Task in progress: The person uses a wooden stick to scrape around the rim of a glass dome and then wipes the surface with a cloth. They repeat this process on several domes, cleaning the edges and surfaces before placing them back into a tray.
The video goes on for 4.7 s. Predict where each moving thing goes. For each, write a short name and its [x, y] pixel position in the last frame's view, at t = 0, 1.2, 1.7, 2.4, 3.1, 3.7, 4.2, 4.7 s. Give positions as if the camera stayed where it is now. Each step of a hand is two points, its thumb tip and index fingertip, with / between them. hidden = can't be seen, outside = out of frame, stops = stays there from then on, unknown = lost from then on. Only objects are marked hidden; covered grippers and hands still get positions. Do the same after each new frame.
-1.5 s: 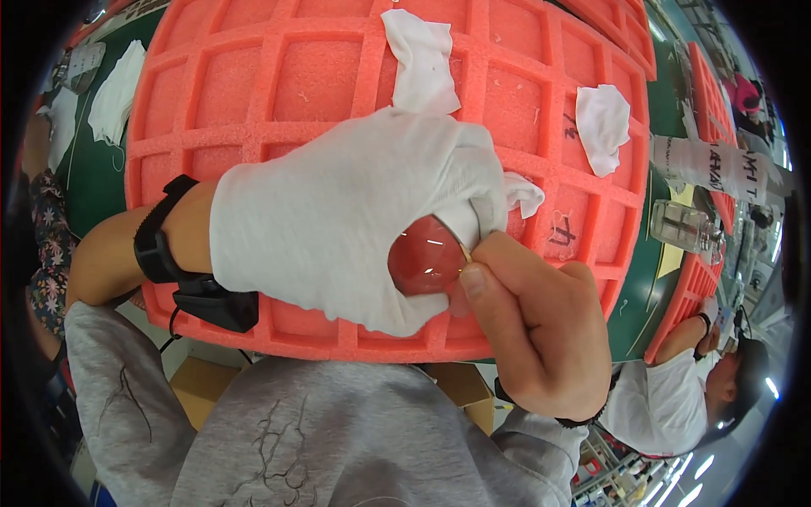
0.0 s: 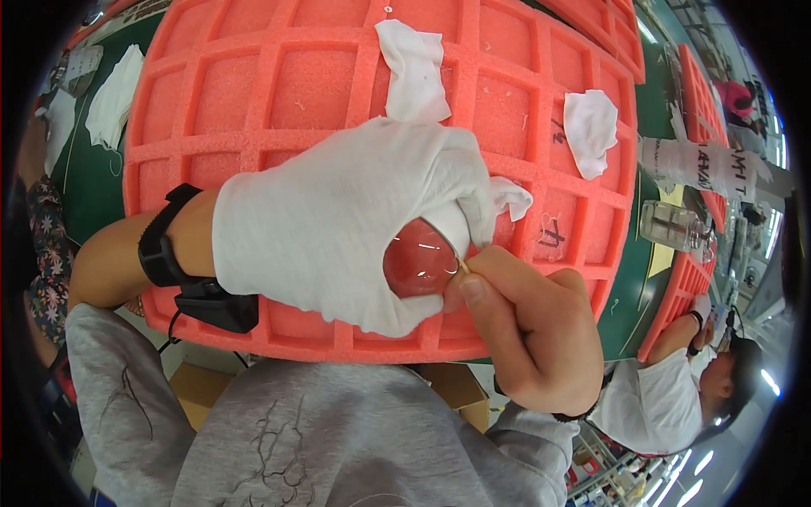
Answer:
clear and white glass dome: [426, 252] [425, 252] [429, 253] [428, 256] [428, 254] [431, 248] [391, 254] [391, 254]
thin wooden stick: [463, 266] [454, 248] [459, 253] [458, 257] [457, 257] [481, 228] [502, 202] [486, 224]
left hand: [418, 289]/[463, 239] [413, 273]/[464, 227] [419, 277]/[458, 240] [416, 280]/[456, 241] [412, 286]/[453, 246] [425, 285]/[467, 220] [448, 206]/[475, 160] [453, 233]/[459, 211]
right hand: [474, 286]/[465, 306] [462, 271]/[458, 286] [465, 277]/[462, 297] [454, 295]/[467, 304] [463, 292]/[468, 318] [504, 240]/[501, 289] [504, 219]/[481, 263] [488, 227]/[467, 271]

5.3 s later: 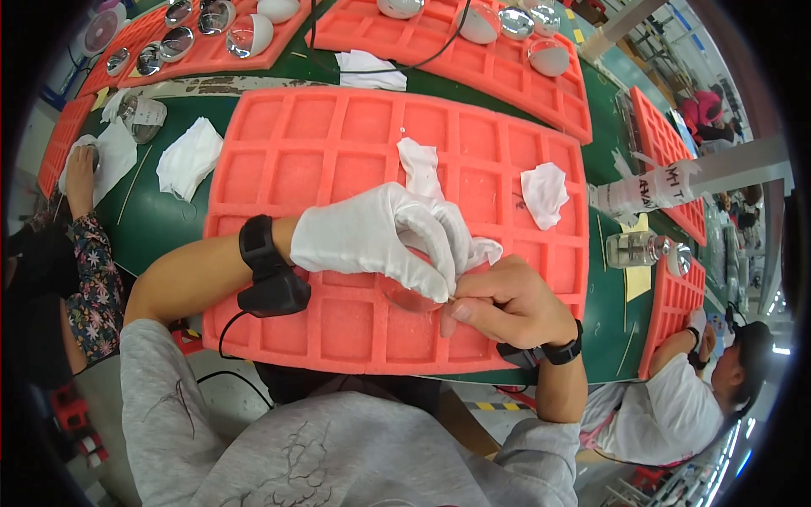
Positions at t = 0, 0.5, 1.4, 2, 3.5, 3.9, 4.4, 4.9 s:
clear and white glass dome: [416, 279] [416, 279] [431, 281] [436, 285] [430, 278] stops
thin wooden stick: [452, 299] [449, 312] [508, 260] [458, 281] [456, 285] [449, 281] [447, 275] [455, 277]
left hand: [431, 305]/[443, 288] [425, 312]/[440, 301] [428, 335]/[466, 259] [428, 327]/[469, 262] [430, 309]/[457, 264] [424, 299]/[455, 266] stops
right hand: [453, 311]/[448, 321] [446, 331]/[444, 331] [482, 283]/[478, 270] [464, 278]/[464, 264] [467, 300]/[459, 296] [460, 300]/[457, 294] [458, 294]/[456, 293] [467, 291]/[459, 296]

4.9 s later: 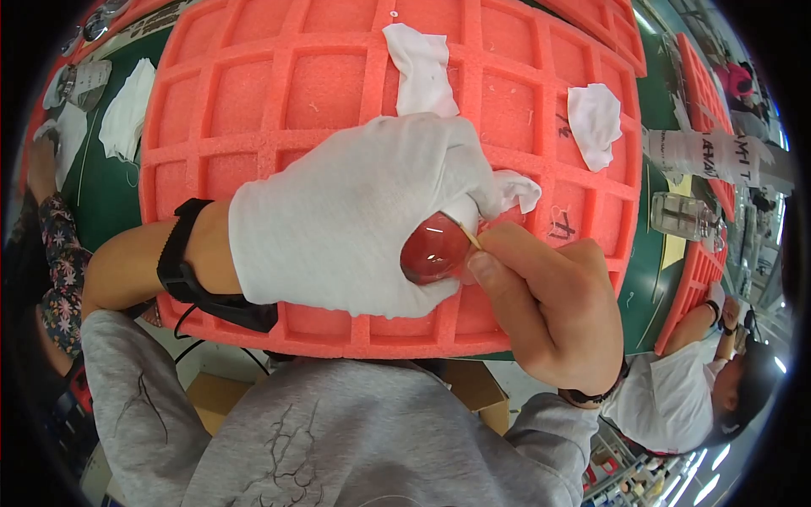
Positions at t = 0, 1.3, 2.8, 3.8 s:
clear and white glass dome: [440, 242] [431, 227] [398, 230] [398, 230]
thin wooden stick: [473, 241] [400, 346] [505, 119] [440, 180]
left hand: [435, 269]/[467, 227] [407, 283]/[467, 208] [472, 171]/[467, 142] unknown
right hand: [490, 265]/[478, 269] [347, 409]/[387, 396] [513, 178]/[522, 122] [338, 218]/[378, 110]

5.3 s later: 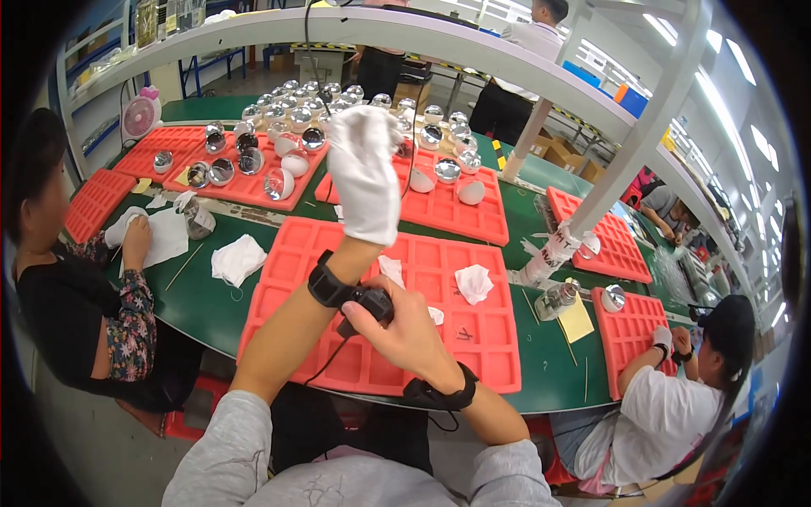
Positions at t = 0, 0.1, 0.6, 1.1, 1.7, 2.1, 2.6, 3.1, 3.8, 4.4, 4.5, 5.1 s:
clear and white glass dome: hidden hidden [394, 320] [402, 330] [403, 338] [403, 335] [402, 343] [404, 336] stops
thin wooden stick: hidden [382, 294] [449, 277] [426, 306] [423, 336] [418, 342] [415, 342] [418, 338] stops
left hand: [380, 118]/[384, 117] [414, 140]/[413, 132] [386, 345]/[417, 313] [406, 361]/[417, 317] [399, 362]/[419, 313] [407, 364]/[427, 316] [409, 360]/[425, 322] [409, 354]/[425, 316] stops
right hand: [349, 312]/[359, 295] [347, 317]/[355, 301] [454, 283]/[445, 287] [434, 301]/[428, 305] [428, 334]/[427, 344] [425, 343]/[424, 346] [419, 340]/[420, 350] [421, 335]/[421, 352] stops

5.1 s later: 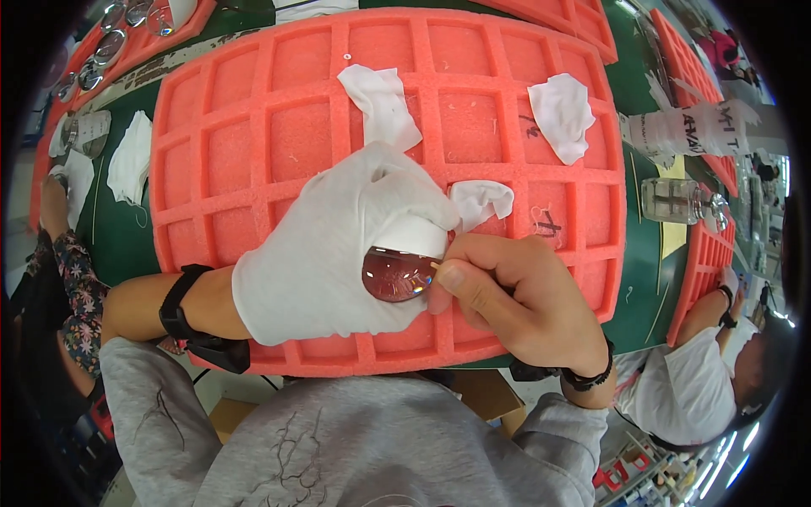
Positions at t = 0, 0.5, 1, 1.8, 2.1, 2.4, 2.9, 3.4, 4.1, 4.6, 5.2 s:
clear and white glass dome: [404, 261] [409, 266] [408, 263] [410, 261] [409, 258] [420, 257] [420, 258] [431, 258] [435, 260] [423, 260] [399, 257]
thin wooden stick: [436, 265] [432, 258] [435, 260] [434, 257] [423, 246] [443, 254] [427, 246] [445, 256] [482, 254] [517, 204] [467, 248]
left hand: [410, 290]/[444, 228] [407, 285]/[454, 225] [408, 295]/[449, 230] [411, 290]/[453, 230] [421, 278]/[450, 214] [419, 287]/[443, 220] [426, 279]/[445, 218] [420, 282]/[434, 233] [419, 285]/[436, 234] [409, 303]/[442, 206] [402, 311]/[439, 212]
right hand: [445, 265]/[442, 301] [438, 270]/[445, 294] [437, 262]/[444, 304] [437, 262]/[446, 303] [432, 249]/[446, 288] [445, 254]/[458, 303] [434, 251]/[450, 291] [443, 277]/[454, 237] [452, 247]/[464, 241] [521, 216]/[489, 214] [483, 252]/[482, 245]

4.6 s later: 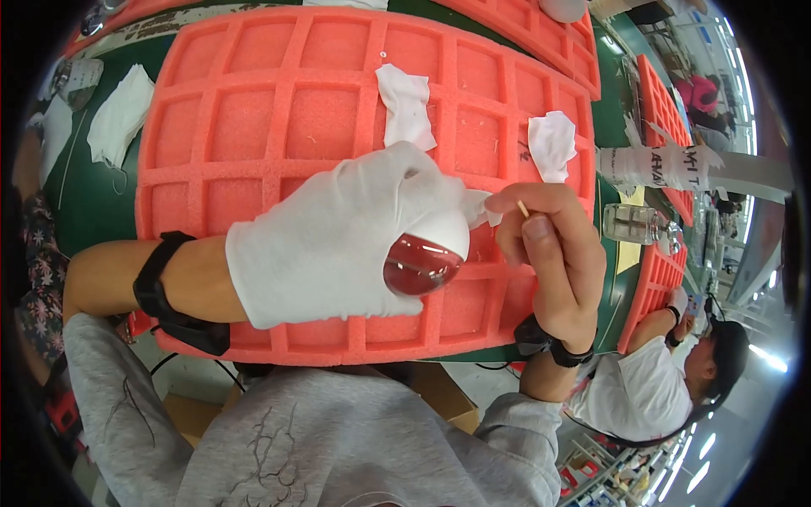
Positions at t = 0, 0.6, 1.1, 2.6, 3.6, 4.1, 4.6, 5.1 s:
clear and white glass dome: [426, 255] [405, 249] [400, 245] [400, 258] stops
thin wooden stick: [523, 210] [467, 246] [453, 251] [445, 250] [446, 224] [451, 244] [442, 249] [446, 251]
left hand: [405, 295]/[450, 206] [402, 302]/[447, 211] [388, 289]/[443, 229] [401, 308]/[453, 223] [399, 294]/[456, 227] [405, 300]/[454, 222] [403, 302]/[453, 225] [397, 302]/[452, 234]
right hand: [528, 220]/[496, 217] [482, 250]/[481, 245] [466, 258]/[467, 252] [459, 249]/[462, 269] [460, 228]/[461, 254] [470, 246]/[465, 264] [456, 250]/[462, 270] [463, 252]/[463, 280]

